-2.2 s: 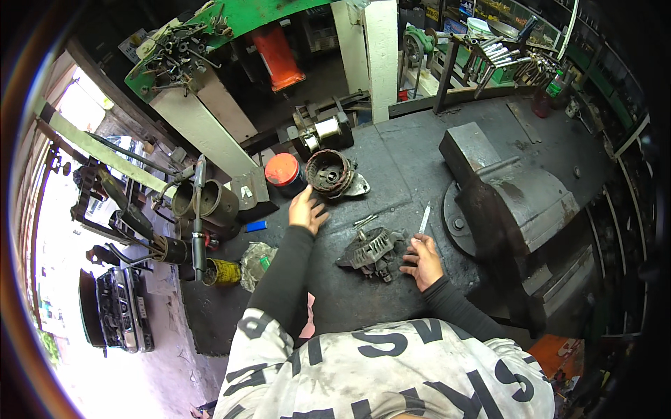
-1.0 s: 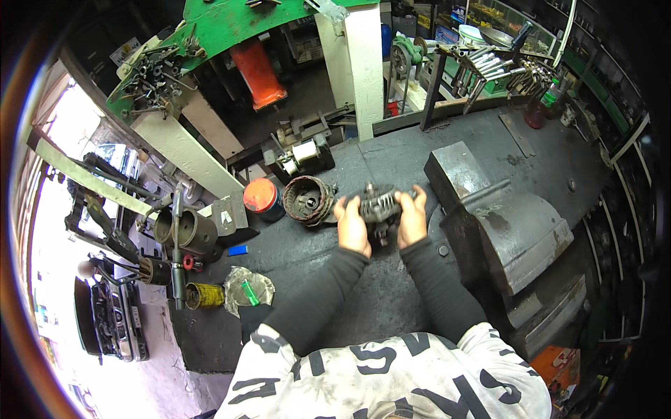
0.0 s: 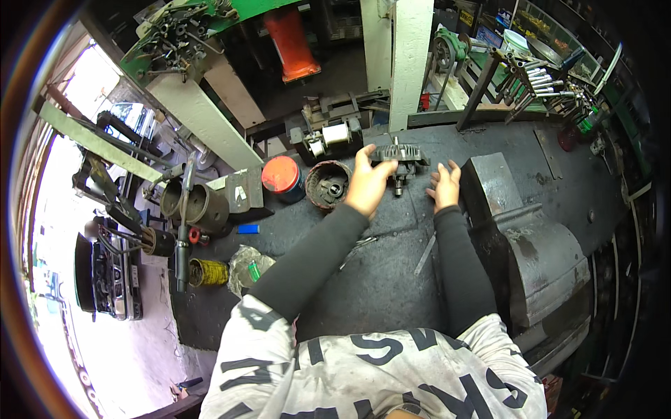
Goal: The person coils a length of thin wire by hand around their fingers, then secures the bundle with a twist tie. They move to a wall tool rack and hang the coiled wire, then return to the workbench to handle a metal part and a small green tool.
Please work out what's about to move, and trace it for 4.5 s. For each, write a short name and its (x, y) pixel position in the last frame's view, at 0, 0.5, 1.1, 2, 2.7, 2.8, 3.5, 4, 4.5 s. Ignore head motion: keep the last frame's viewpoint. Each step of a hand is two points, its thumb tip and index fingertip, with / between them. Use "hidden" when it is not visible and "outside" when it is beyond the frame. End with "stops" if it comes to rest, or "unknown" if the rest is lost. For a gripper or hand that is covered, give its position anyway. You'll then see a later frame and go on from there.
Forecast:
bunch of long bolts: (365, 241) (365, 241) (357, 244) (350, 257) (337, 264) (336, 263) (336, 259) hidden hidden
left hand: (391, 165)/(372, 150) (349, 267)/(344, 263) (341, 263)/(340, 262) (339, 253)/(348, 249) (334, 247)/(339, 249) (334, 249)/(339, 252) (324, 238)/(332, 241) (335, 181)/(339, 172) (332, 191)/(338, 185)
right hand: (436, 165)/(443, 162) (369, 244)/(367, 238) (370, 242)/(371, 238) (361, 250)/(365, 245) (364, 243)/(358, 232) (355, 254)/(345, 242) (343, 266)/(344, 250) (386, 258)/(384, 257) (385, 265)/(384, 262)

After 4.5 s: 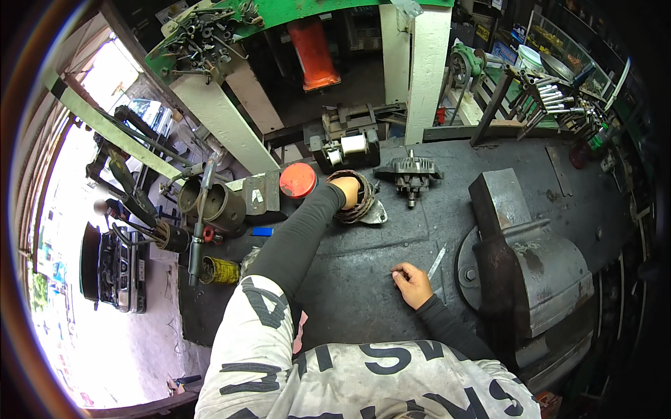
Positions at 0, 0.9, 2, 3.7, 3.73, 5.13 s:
black and pink cloth: (300, 327) (280, 317) (265, 336) hidden hidden (198, 383)
stained gray round rag: (250, 260) (250, 260) (250, 260) (250, 260) (250, 260) (242, 273)
green lighter: (267, 278) (267, 278) (278, 267) (244, 39) (246, 39) (240, 299)
left hand: (347, 199)/(353, 194) (263, 316)/(250, 306) (240, 338)/(247, 326) (218, 295)/(245, 281) (217, 294)/(245, 280) (198, 386)/(205, 359)
right hand: (394, 274)/(393, 271) (337, 296)/(337, 288) (289, 270)/(294, 262) (239, 46)/(248, 47) (241, 47)/(251, 47) (259, 281)/(254, 282)

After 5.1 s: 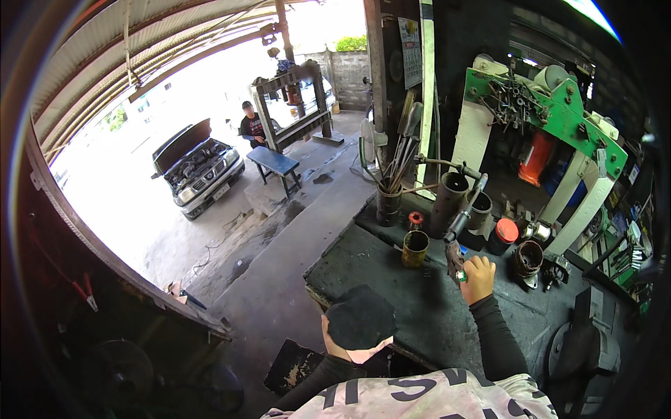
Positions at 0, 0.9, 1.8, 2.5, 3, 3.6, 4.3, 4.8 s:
black and pink cloth: (360, 322) (367, 338) (362, 254) (364, 252) (364, 252) hidden hidden hidden
stained gray round rag: (455, 261) (377, 306) (363, 233) (370, 236) stops
green lighter: (461, 275) (428, 283) (443, 297) (440, 279) (540, 333) (544, 325) (537, 391) (540, 395)
thin wire piece: hidden hidden hidden hidden (527, 330) (532, 319) (525, 384) (528, 390)
left hand: (354, 324)/(376, 304) (346, 285)/(391, 279) (343, 213)/(336, 204) (371, 322)/(372, 309) (389, 322)/(392, 316) (379, 319)/(380, 313) (523, 334)/(519, 329) (530, 329)/(527, 325)
right hand: (465, 274)/(466, 272) (409, 290)/(418, 288) (437, 304)/(441, 300) (439, 284)/(442, 278) (522, 336)/(528, 324) (526, 328)/(532, 314) (518, 391)/(525, 381) (522, 395)/(528, 386)

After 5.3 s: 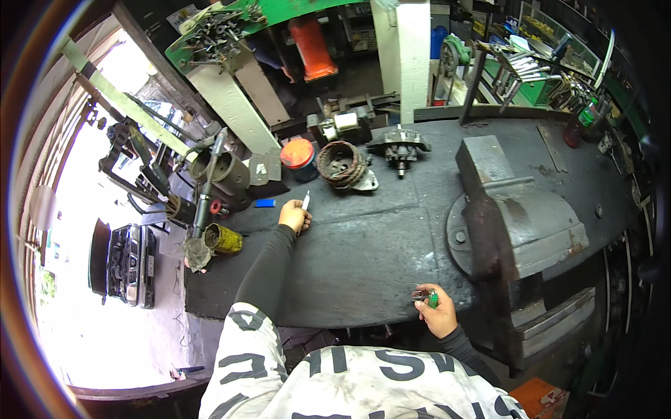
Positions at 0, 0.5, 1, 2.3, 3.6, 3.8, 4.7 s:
green lighter: (433, 300) (375, 297) (314, 268) (263, 174) hidden hidden hidden
thin wire piece: (419, 293) (371, 283) (315, 252) (253, 259) outside outside hidden
left hand: (304, 211)/(304, 203) (305, 196)/(309, 193) (291, 241)/(316, 244) (261, 265)/(263, 255) (424, 371)/(427, 367) (423, 350)/(422, 347) outside
right hand: (417, 304)/(417, 289) (368, 300)/(370, 286) (319, 269)/(320, 254) (293, 189)/(291, 187) outside outside outside

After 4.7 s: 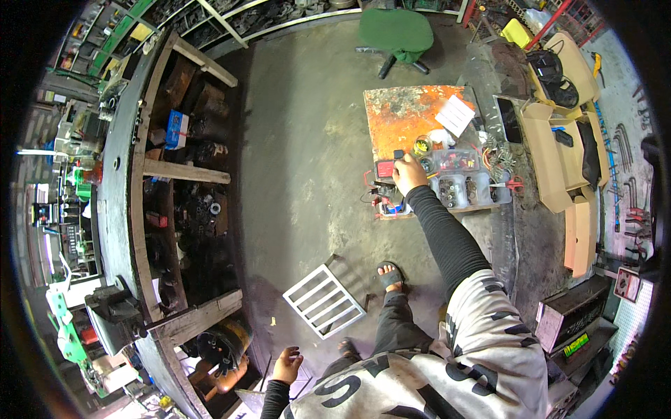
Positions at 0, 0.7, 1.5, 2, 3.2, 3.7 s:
left hand: (300, 357)/(296, 349) (311, 385)/(305, 378) outside outside outside outside
right hand: (395, 172)/(399, 168) (341, 223)/(340, 219) outside outside outside outside

